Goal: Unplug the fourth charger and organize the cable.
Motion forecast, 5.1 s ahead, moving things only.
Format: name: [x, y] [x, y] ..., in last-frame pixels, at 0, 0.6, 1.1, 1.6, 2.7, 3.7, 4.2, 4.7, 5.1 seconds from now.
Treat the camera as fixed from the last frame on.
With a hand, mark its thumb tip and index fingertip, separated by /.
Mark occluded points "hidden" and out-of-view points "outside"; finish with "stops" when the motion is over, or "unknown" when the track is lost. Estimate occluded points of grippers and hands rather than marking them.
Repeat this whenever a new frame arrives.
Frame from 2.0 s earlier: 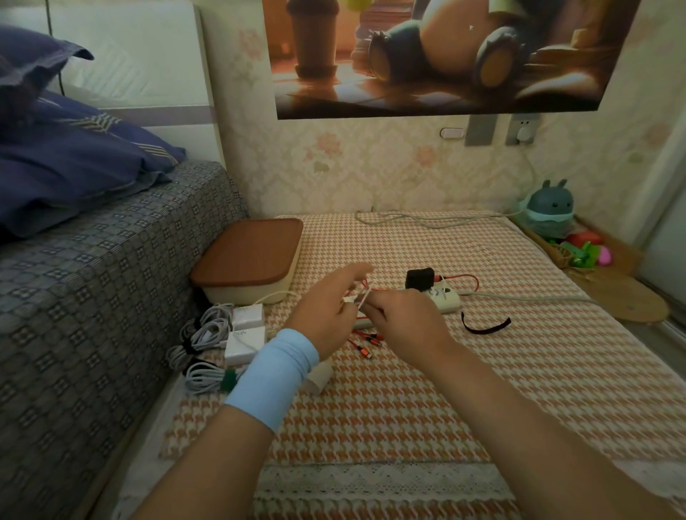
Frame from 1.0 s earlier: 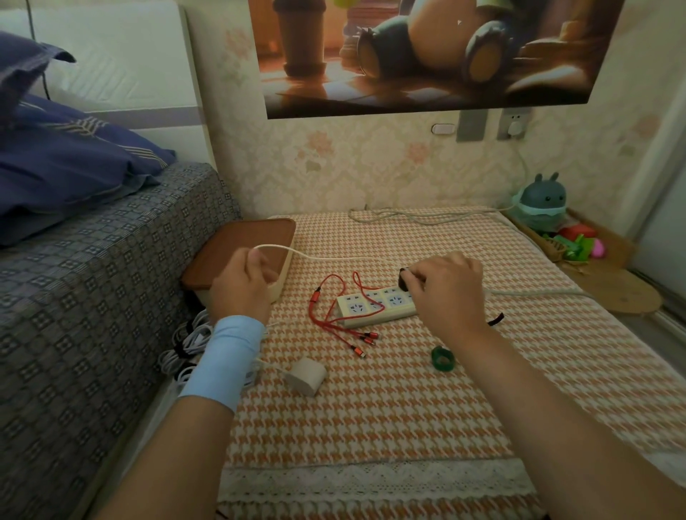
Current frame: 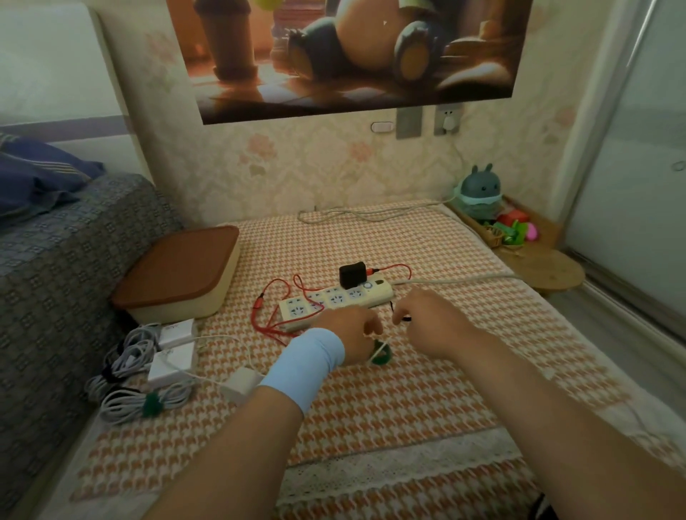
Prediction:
white charger with white cable: [242, 384] [238, 382] [238, 382] hidden [227, 394] [205, 396] [208, 394] [198, 403] [201, 399]
green velcro tie roll: [381, 353] [388, 338] [381, 312] [360, 330] stops
black velcro strap: [405, 318] [405, 318] [405, 318] [382, 324] [345, 369] stops
left hand: [374, 338]/[381, 330] [378, 334]/[383, 334] [340, 325]/[345, 321] [342, 334]/[349, 330] [261, 345]/[264, 353] [167, 324]/[212, 262] [126, 362]/[129, 346] [119, 357]/[169, 318] [83, 317]/[61, 357]
right hand: [416, 326]/[392, 321] [389, 343]/[388, 320] [385, 324]/[377, 305] [395, 327]/[397, 334] [288, 326]/[291, 339] [248, 335]/[245, 361] [248, 349]/[247, 363] [183, 360]/[180, 380] [220, 371]/[251, 387]

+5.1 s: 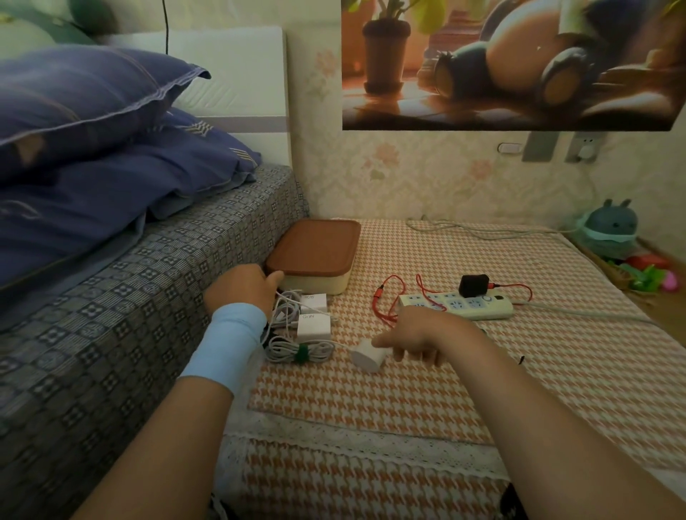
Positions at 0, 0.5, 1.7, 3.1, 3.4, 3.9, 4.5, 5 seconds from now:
white charger with white cable: [368, 356] [367, 355] [366, 354] [387, 341] [456, 340] [450, 379] [434, 360] [477, 354]
left hand: [280, 271]/[261, 298] [331, 305]/[357, 307] [331, 301]/[321, 324] [345, 298]/[372, 276] [412, 303]/[390, 311] [423, 317]/[402, 322] [404, 304]/[379, 310] [350, 254]/[362, 266]
right hand: [375, 339]/[397, 359] [348, 316]/[357, 330] [356, 329]/[357, 323] [384, 309]/[381, 323] [419, 301]/[436, 329] [443, 343]/[429, 349] [409, 317]/[422, 346] [440, 311]/[429, 323]

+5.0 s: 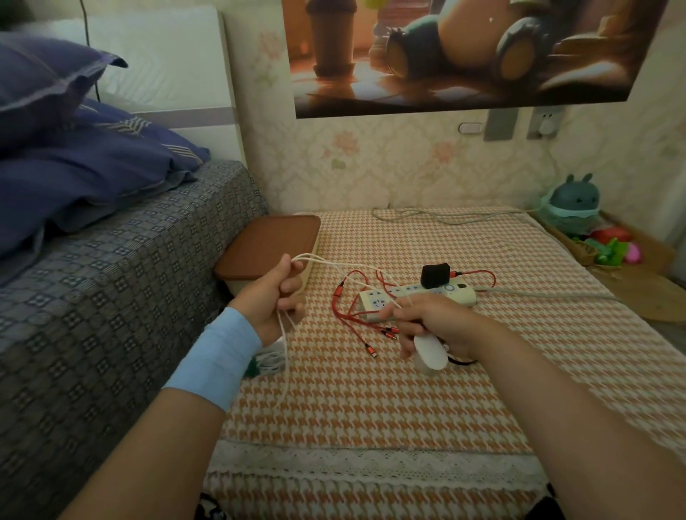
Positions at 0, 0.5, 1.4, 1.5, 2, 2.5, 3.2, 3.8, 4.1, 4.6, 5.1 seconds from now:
white charger with white cable: [430, 354] [437, 380] [463, 388] [456, 397] [445, 377] [462, 374] [422, 357] [416, 357] [414, 357] [409, 375] [397, 380]
left hand: [289, 256]/[301, 269] [324, 253]/[339, 261] [308, 253]/[313, 273] [310, 266]/[311, 290] [296, 268]/[300, 278] [408, 341]/[409, 288] [369, 275]/[372, 294] [358, 267]/[368, 285] [363, 264]/[381, 275] [372, 279]/[370, 277] [342, 252]/[356, 273]
right hand: [392, 310]/[381, 323] [359, 356]/[393, 349] [384, 345]/[395, 369] [386, 345]/[393, 373] [382, 321]/[379, 344] [390, 334]/[399, 350] [392, 310]/[386, 328] [361, 288]/[365, 318] [349, 325]/[362, 327] [363, 334]/[368, 346] [352, 346]/[356, 359]

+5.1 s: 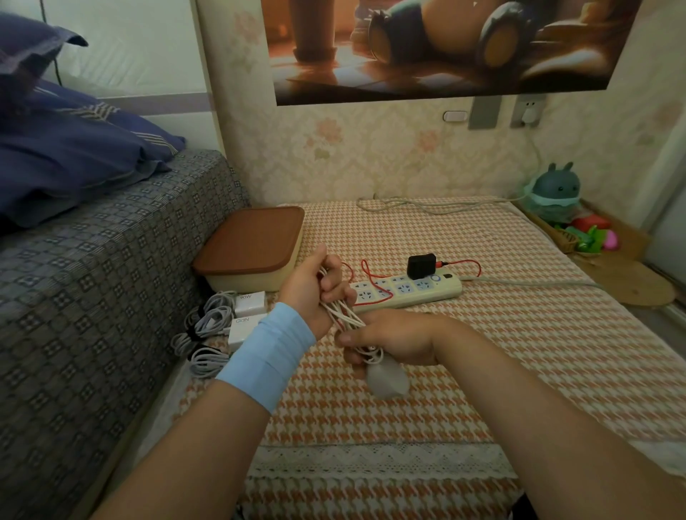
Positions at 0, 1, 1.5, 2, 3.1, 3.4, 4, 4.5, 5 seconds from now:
white charger with white cable: [384, 374] [380, 368] [376, 352] [379, 361] [364, 383] [370, 354] [355, 342] [360, 341] [372, 340]
green velcro tie roll: hidden hidden hidden [429, 323] [429, 323] [429, 323] [429, 323] [428, 309] hidden
black velcro strap: [442, 350] [442, 350] [442, 350] [442, 350] [442, 350] [442, 350] [442, 350] [442, 350] [407, 298]
left hand: [326, 243]/[340, 265] [319, 250]/[334, 264] [341, 252]/[369, 280] [375, 289]/[397, 298] [401, 331]/[403, 344] [406, 325]/[397, 342] [370, 289]/[374, 304] [370, 292]/[374, 306] [373, 287]/[382, 307]
right hand: [338, 341]/[342, 354] [338, 341]/[336, 349] [343, 315]/[355, 338] [348, 327]/[338, 334] [374, 289]/[392, 310] [390, 279]/[411, 304] [430, 330]/[417, 324] [421, 314]/[427, 300] [400, 290]/[398, 298]

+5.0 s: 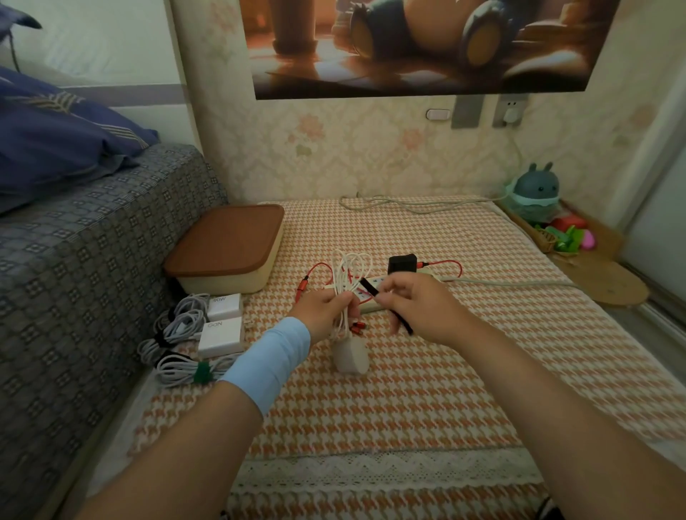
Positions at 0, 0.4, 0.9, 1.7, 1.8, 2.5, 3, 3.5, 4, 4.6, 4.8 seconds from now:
white charger with white cable: [348, 345] [356, 349] [354, 347] [346, 350] [340, 353] [336, 368] [332, 360] [336, 355] [335, 344] [333, 349] [334, 339]
black velcro strap: [384, 301] [362, 298] [367, 302] [371, 314] [373, 321] [356, 312] [358, 313] [359, 308] [365, 312] [356, 319] [358, 313]
left hand: [350, 289]/[360, 310] [370, 308]/[365, 328] [360, 284]/[367, 312] [374, 299]/[366, 318] [375, 312]/[364, 329] [356, 300]/[351, 317] [353, 298]/[350, 321] [357, 301]/[360, 313] [363, 296]/[359, 317] [362, 311]/[350, 307] [357, 302]/[359, 303]
right hand: [378, 293]/[376, 301] [363, 298]/[369, 310] [365, 299]/[372, 315] [389, 299]/[378, 303] [391, 294]/[379, 305] [354, 313]/[354, 311] [355, 326]/[358, 318] [361, 306]/[366, 303] [367, 318]/[365, 304] [357, 320]/[358, 313] [361, 316]/[364, 306]

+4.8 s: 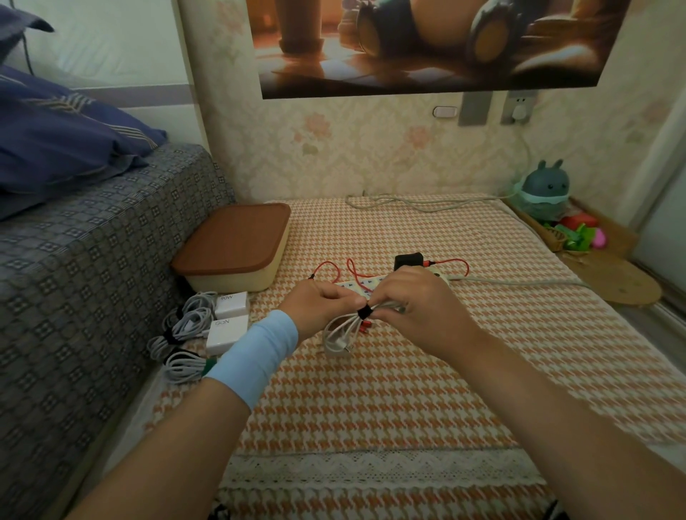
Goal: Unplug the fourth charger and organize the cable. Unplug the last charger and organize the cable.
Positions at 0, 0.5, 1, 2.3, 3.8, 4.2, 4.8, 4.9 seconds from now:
white charger with white cable: [340, 338] [331, 350] [335, 352] [269, 373] [208, 406] stops
black velcro strap: [364, 312] [364, 321] [377, 324] [304, 365] [261, 382] stops
black charger with red cable: [408, 261] [408, 261] [408, 261] [408, 261] [401, 266] [398, 264] [397, 258] [397, 228]
left hand: [363, 301]/[365, 302] [360, 324]/[367, 323] [377, 335]/[367, 316] [245, 402]/[252, 367] [398, 283]/[386, 284] [399, 288]/[389, 277] [400, 290]/[387, 275] [400, 289]/[386, 272]
right hand: [367, 315]/[370, 305] [357, 328]/[358, 311] [371, 334]/[370, 328] [296, 374]/[289, 367] [391, 269]/[397, 260] [387, 263]/[401, 262] [396, 252]/[404, 254] [394, 225]/[401, 229]

